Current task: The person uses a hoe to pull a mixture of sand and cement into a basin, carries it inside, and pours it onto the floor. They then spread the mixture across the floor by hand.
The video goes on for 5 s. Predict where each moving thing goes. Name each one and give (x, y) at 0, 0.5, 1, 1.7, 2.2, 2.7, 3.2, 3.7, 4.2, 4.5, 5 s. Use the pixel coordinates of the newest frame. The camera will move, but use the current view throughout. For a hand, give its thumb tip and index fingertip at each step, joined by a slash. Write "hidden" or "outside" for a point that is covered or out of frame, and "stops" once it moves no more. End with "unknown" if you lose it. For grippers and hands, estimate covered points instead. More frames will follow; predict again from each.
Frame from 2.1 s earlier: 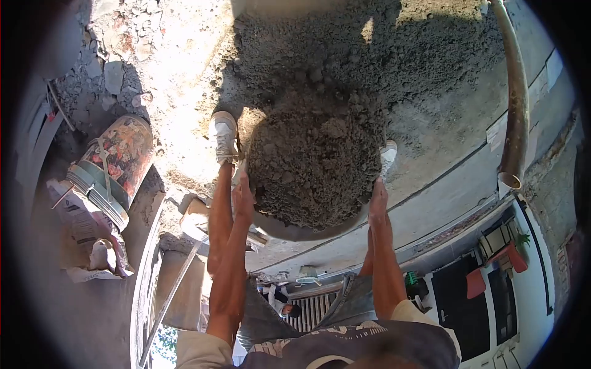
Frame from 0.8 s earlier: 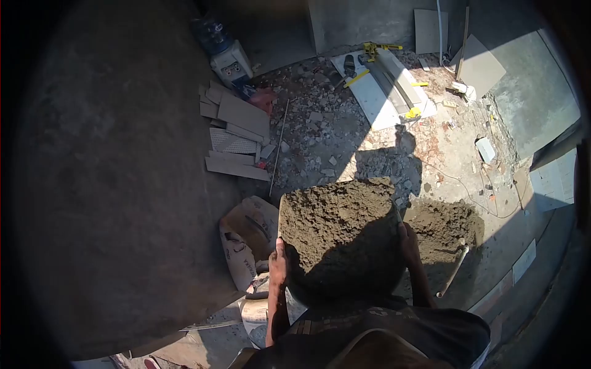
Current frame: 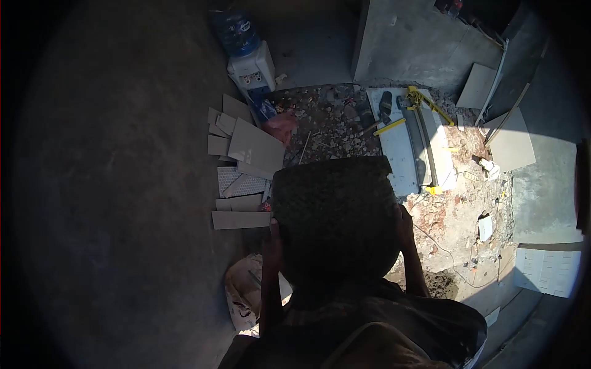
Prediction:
gray plastic scoop-shaped basin: (334, 220) (321, 80) (317, 14) outside outside outside outside outside outside outside outside
left hand: (273, 217)/(275, 217) (266, 76)/(272, 95) (278, 14)/(282, 28) outside outside outside outside outside outside outside outside
right hand: (397, 206)/(391, 209) (376, 68)/(372, 76) (353, 7)/(353, 14) outside outside outside outside outside outside outside outside

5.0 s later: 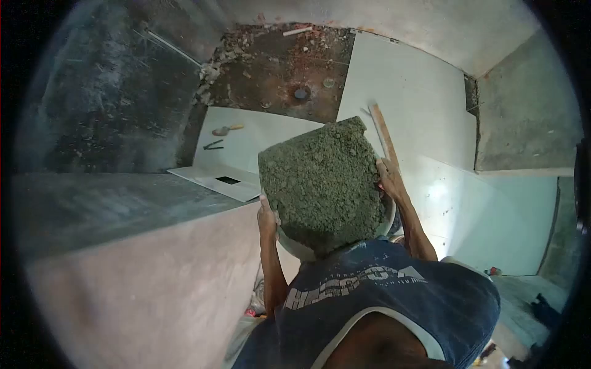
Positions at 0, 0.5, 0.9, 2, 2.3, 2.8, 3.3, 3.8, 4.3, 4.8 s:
gray plastic scoop-shaped basin: (323, 188) (323, 203) (323, 211) (332, 173) (328, 179) (327, 198) (334, 215) (282, 218) (257, 214) (258, 229)
left hand: (261, 192)/(275, 202) (268, 195)/(280, 207) (275, 197)/(285, 210) (289, 162)/(294, 173) (283, 171)/(288, 181) (284, 192)/(287, 200) (286, 207)/(289, 209) (245, 221)/(244, 222) (249, 226)/(241, 233) (250, 239)/(242, 250)
right hand: (379, 158)/(378, 161) (370, 178)/(370, 180) (365, 186)/(367, 179) (359, 144)/(358, 149) (357, 148)/(355, 152) (361, 182)/(359, 178) (376, 202)/(376, 200) (353, 188)/(353, 183) (332, 159)/(331, 152) (331, 166)/(332, 160)

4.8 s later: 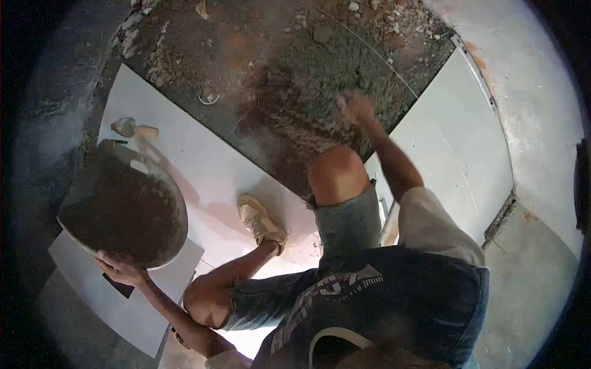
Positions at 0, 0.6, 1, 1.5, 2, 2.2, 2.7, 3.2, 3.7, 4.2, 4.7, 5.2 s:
gray plastic scoop-shaped basin: (126, 205) (147, 218) (156, 222) (147, 231) (149, 244) (148, 244) (149, 243) (151, 252) (163, 251) (154, 279) (158, 269) (151, 264)
left hand: (99, 253)/(95, 255) (124, 293)/(114, 292) (134, 303)/(121, 299) (128, 306)/(121, 304) (135, 320)/(139, 316) (136, 323)/(131, 322) (131, 314)/(124, 313) (141, 333)/(134, 328) (147, 324)/(140, 325) (146, 336)/(144, 338) (150, 340)/(147, 341) (139, 332)/(134, 332)
right hand: (337, 100)/(344, 90) (342, 141)/(330, 135) (383, 103)/(381, 88) (348, 83)/(356, 71) (264, 72)/(273, 64) (254, 80)/(259, 70) (262, 112)/(267, 97) (289, 145)/(290, 130) (302, 41)/(309, 25) (306, 46)/(311, 36) (285, 38)/(289, 26) (256, 96)/(253, 80)

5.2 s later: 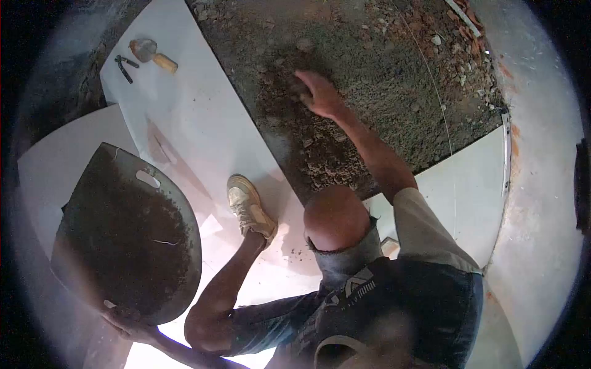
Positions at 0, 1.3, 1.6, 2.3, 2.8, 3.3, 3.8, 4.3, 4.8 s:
gray plastic scoop-shaped basin: (127, 236) (135, 232) (142, 229) (141, 231) (140, 232) (141, 236) (143, 232) (145, 236) (149, 238)
left hand: (106, 315)/(98, 307) (106, 322)/(97, 307) (104, 309)/(102, 297) (108, 318)/(108, 307) (107, 312)/(99, 303) (114, 322)/(108, 314) (109, 314)/(103, 306) (114, 313)/(109, 307) (122, 324)/(117, 320)
right hand: (307, 85)/(311, 65) (334, 133)/(344, 125) (350, 103)/(351, 105) (323, 117)/(331, 112) (336, 101)/(344, 97) (299, 89)/(313, 77) (326, 104)/(320, 91) (364, 79)/(354, 64) (361, 104)/(359, 89)

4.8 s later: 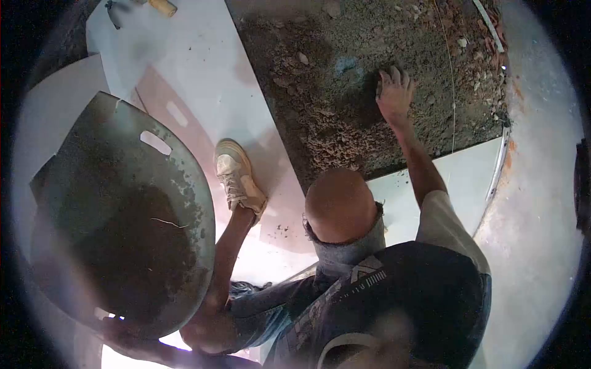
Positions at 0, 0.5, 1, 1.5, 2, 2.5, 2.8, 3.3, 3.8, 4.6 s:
gray plastic scoop-shaped basin: (124, 216) (120, 217) (121, 217) (117, 221) (116, 222) (116, 220) (111, 223) (115, 223) (112, 209) (120, 207)
left hand: (104, 330)/(97, 321) (99, 324)/(92, 315) (103, 331)/(94, 323) (103, 333)/(94, 325) (101, 329)/(93, 320) (90, 333)/(81, 317) (100, 335)/(87, 325) (106, 343)/(98, 328) (95, 340)/(78, 318) (106, 350)/(104, 336)
right hand: (380, 84)/(382, 68) (341, 100)/(345, 87) (344, 49)/(353, 47) (299, 51)/(312, 35) (321, 136)/(322, 119) (334, 143)/(343, 127) (311, 153)/(307, 137) (286, 128)/(284, 110) (351, 169)/(348, 156) (418, 107)/(436, 104)

